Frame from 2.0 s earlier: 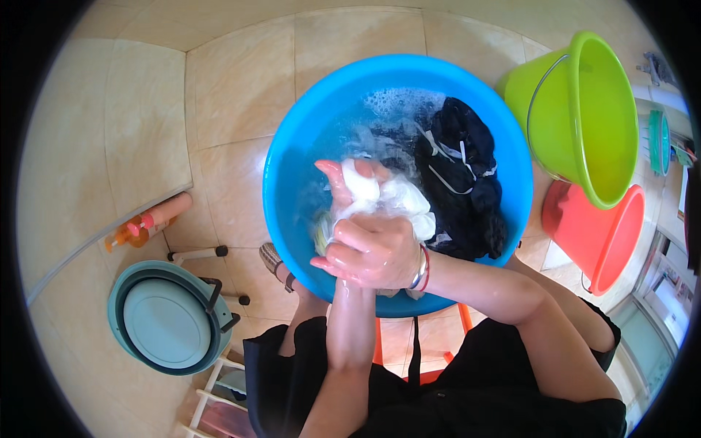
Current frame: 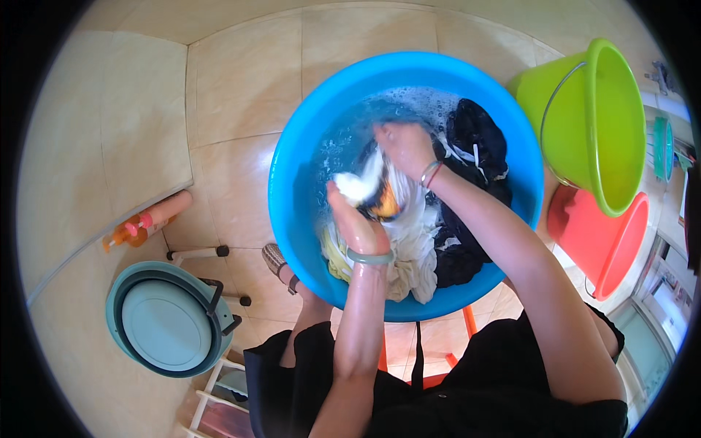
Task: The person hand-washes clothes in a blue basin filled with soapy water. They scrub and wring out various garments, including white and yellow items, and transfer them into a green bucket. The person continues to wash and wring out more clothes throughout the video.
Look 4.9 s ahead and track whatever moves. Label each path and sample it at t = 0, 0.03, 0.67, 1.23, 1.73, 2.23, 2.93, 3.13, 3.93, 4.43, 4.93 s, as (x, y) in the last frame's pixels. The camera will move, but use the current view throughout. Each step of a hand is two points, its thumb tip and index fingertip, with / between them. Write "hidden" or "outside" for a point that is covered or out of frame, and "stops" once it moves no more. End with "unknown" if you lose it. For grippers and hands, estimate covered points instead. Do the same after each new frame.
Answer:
white garment with colorful print: (380, 186) (379, 183) (371, 183) (386, 199) (370, 176) (371, 189) (407, 244) (412, 225) (382, 220) (367, 199) (372, 201)
left hand: (329, 184)/(344, 170) (327, 181)/(335, 167) (329, 160)/(357, 152) (329, 178)/(357, 174) (315, 183)/(328, 168) (330, 163)/(359, 149) (363, 216)/(380, 224) (362, 223)/(373, 205) (289, 238)/(302, 210) (351, 181)/(320, 162) (320, 168)/(348, 152)
right hand: (376, 129)/(389, 141) (378, 124)/(390, 132) (353, 241)/(357, 236) (338, 232)/(354, 232) (370, 139)/(377, 127) (358, 240)/(364, 233) (390, 201)/(397, 205) (434, 178)/(435, 184) (431, 170)/(423, 154) (361, 169)/(348, 140) (343, 251)/(340, 235)

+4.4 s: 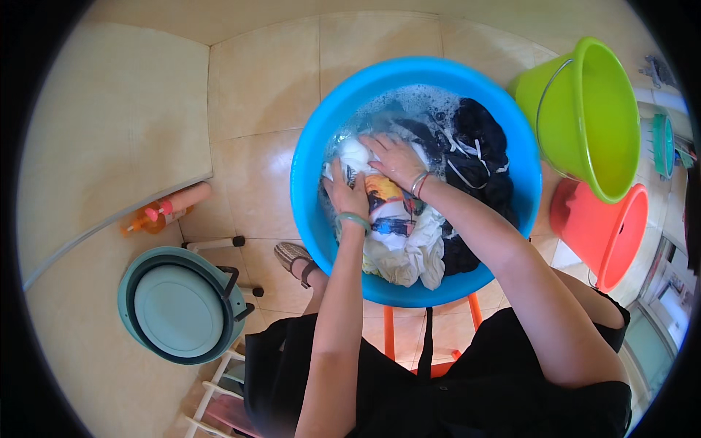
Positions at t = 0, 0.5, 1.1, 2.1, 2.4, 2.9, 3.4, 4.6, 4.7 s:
white garment with colorful print: (378, 192) (383, 188) (406, 204) (366, 170) (387, 193) (395, 199) (367, 175) (410, 221) (413, 213)
left hand: (363, 175)/(335, 157) (337, 158)/(361, 145) (355, 188)/(378, 180) (339, 161)/(364, 151) (340, 167)/(371, 153) (354, 190)/(368, 184) (350, 173)/(338, 166) (384, 199)/(401, 191) (378, 196)/(400, 188)
right hand: (372, 164)/(360, 137) (357, 233)/(354, 218) (363, 235)/(376, 237) (368, 171)/(366, 160) (355, 279)/(366, 262) (362, 199)/(372, 202) (384, 170)/(371, 150) (417, 176)/(421, 181) (436, 168)/(437, 175)

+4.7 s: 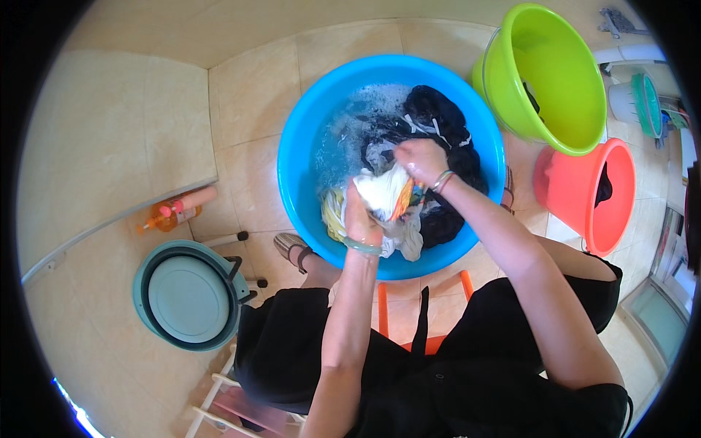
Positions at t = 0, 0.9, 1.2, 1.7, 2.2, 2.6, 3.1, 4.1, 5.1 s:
white garment with colorful print: (386, 191) (366, 187) (404, 164) (382, 170) (374, 169) (396, 181) (390, 177) (378, 160) (374, 204)
left hand: (351, 177)/(371, 169) (337, 178)/(365, 158) (364, 206)/(355, 180) (306, 178)/(313, 158) (302, 166)/(308, 136) (325, 154)/(352, 164) (346, 159)/(363, 176) (368, 171)/(381, 139) (368, 167)/(386, 165)
right hand: (402, 149)/(406, 156) (395, 185)/(385, 158) (459, 125)/(455, 131) (426, 167)/(428, 127) (416, 149)/(411, 119) (346, 216)/(352, 200) (371, 188)/(381, 191) (432, 129)/(402, 126) (361, 275)/(367, 264)

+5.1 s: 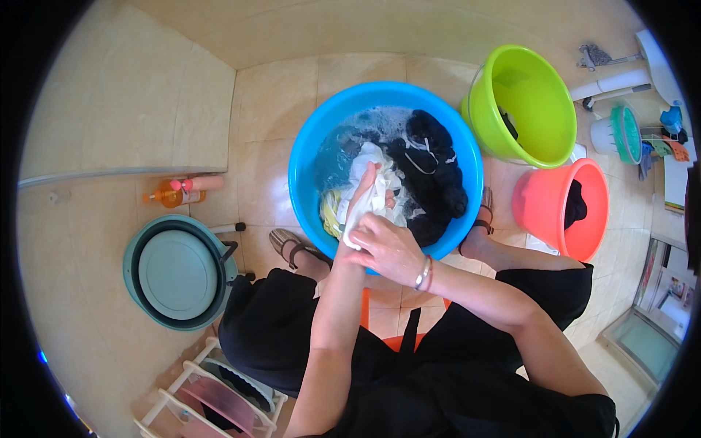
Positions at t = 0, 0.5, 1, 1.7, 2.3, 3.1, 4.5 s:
white garment with colorful print: (370, 192) (384, 176) (382, 184) (375, 177) (380, 176) (387, 189) (403, 179)
left hand: (367, 164)/(382, 166) (372, 178)/(380, 182) (370, 177)/(379, 180) (371, 179)/(376, 186) (426, 197)/(423, 188) (349, 157)/(382, 168) (370, 167)/(375, 164)
right hand: (354, 248)/(361, 237) (379, 185)/(385, 189) (383, 173)/(390, 180) (376, 193)/(382, 196) (402, 178)/(403, 189) (350, 230)/(358, 216) (430, 153)/(412, 142)

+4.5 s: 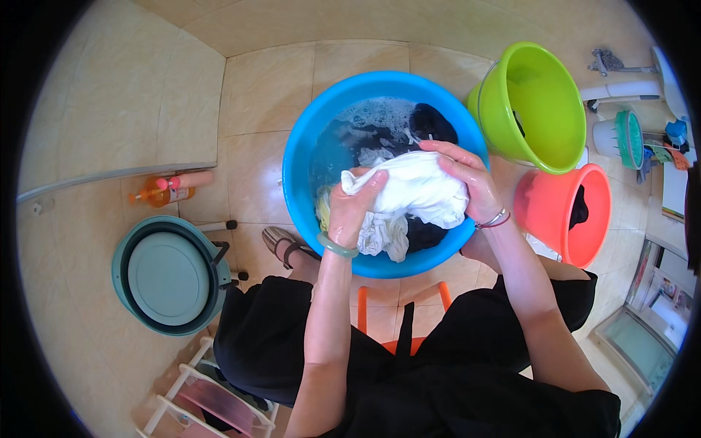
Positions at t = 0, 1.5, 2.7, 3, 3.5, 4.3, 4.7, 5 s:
white garment with colorful print: (411, 186) (349, 157) (349, 141) (382, 173) (428, 197) (507, 250) (505, 290) (470, 299)
left hand: (375, 171)/(379, 167) (316, 176)/(324, 169) (335, 157)/(341, 161) (357, 163)/(373, 156) (394, 174)/(369, 154) (446, 206)/(456, 207) (446, 261)/(469, 259) (440, 285)/(454, 286)
right hand: (443, 161)/(422, 146) (370, 130)/(369, 121) (365, 164)/(362, 154) (399, 191)/(405, 167) (416, 166)/(408, 147) (435, 156)/(411, 161) (411, 177)/(409, 197) (388, 202)/(402, 219)

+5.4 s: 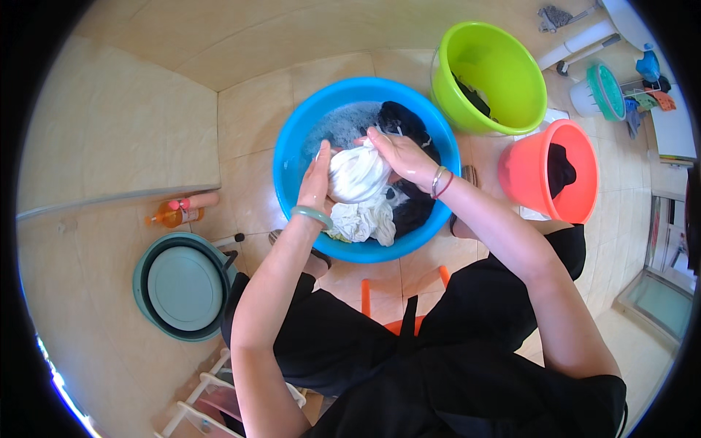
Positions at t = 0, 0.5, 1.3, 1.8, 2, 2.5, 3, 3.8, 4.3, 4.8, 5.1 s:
white garment with colorful print: (358, 173) (396, 136) (497, 81) (462, 94) (462, 94) (462, 94) (462, 94) hidden hidden hidden hidden
cream white garment: (356, 219) (356, 219) (356, 219) (356, 219) (351, 209) (315, 172) (314, 131) (325, 148) (320, 135) (320, 150) (322, 128)
left hand: (332, 142)/(351, 149) (347, 132)/(386, 136) (455, 38)/(463, 49) (358, 175)/(350, 164) (347, 211)/(336, 200) (287, 151)/(280, 147) (290, 164)/(280, 166) (348, 172)/(347, 157) (316, 143)/(325, 135) (312, 175)/(328, 159) (329, 149)/(317, 147)
right hand: (375, 129)/(364, 149) (422, 95)/(399, 100) (512, 64)/(509, 53) (384, 167)/(382, 165) (373, 202)/(366, 185) (372, 191)/(364, 175) (373, 114)/(368, 107) (350, 149)/(347, 138) (334, 169)/(326, 166) (334, 187)/(324, 178) (357, 119)/(353, 110)

